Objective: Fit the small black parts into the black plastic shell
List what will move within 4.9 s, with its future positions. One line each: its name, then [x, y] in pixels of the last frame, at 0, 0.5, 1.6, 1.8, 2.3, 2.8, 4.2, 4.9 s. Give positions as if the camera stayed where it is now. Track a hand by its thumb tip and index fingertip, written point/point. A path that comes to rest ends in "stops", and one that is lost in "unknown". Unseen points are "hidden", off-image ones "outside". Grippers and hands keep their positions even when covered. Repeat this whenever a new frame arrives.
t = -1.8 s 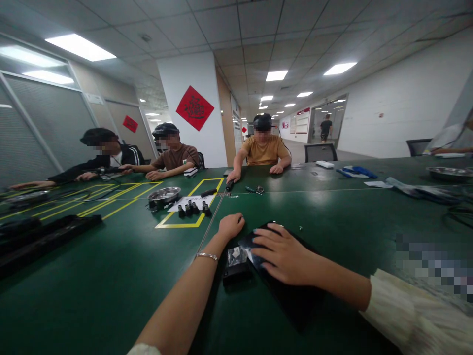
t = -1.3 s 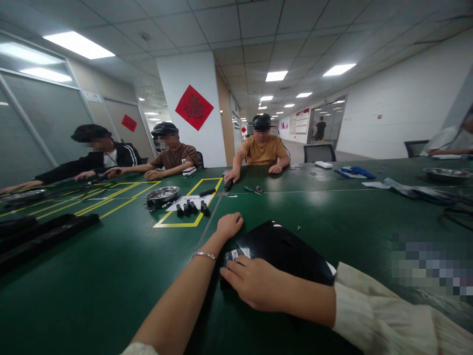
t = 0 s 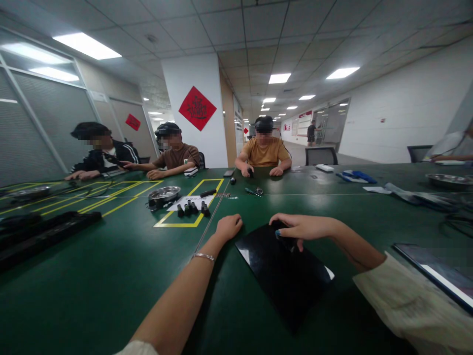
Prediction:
glossy black plastic shell: [285, 271] [285, 271] [285, 271] [285, 271] [283, 270] [273, 246] [285, 239] [287, 238]
small black hinge block: [283, 237] [284, 239] [279, 239] [279, 239] [281, 236] [292, 230] [303, 242] [303, 240]
left hand: [242, 221]/[239, 224] [242, 221]/[240, 224] [263, 224]/[263, 217] [262, 225]/[263, 222] [226, 206]/[229, 208] [232, 207]/[236, 213] [275, 234]/[268, 238] [272, 231]/[267, 238]
right hand: [279, 234]/[269, 227] [278, 220]/[273, 219] [265, 220]/[258, 212] [265, 219]/[258, 211] [274, 235]/[275, 234] [289, 220]/[287, 228] [293, 227]/[284, 232] [293, 228]/[289, 232]

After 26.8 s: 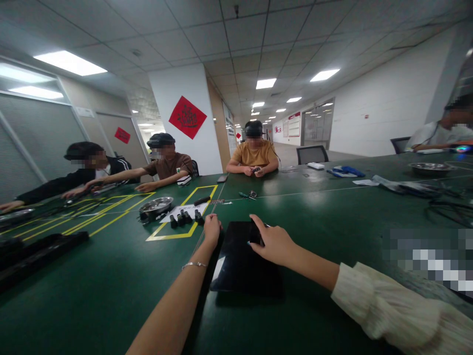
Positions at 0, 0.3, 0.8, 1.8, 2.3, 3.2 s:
glossy black plastic shell: [246, 259] [255, 259] [260, 257] [265, 252] [256, 260] [255, 260]
small black hinge block: [256, 233] [260, 233] [263, 231] [266, 226] [259, 235] [258, 232]
right hand: [252, 243]/[252, 215] [257, 242]/[254, 215] [261, 239]/[260, 214] [263, 234]/[267, 210] [257, 244]/[252, 220] [263, 247]/[260, 218]

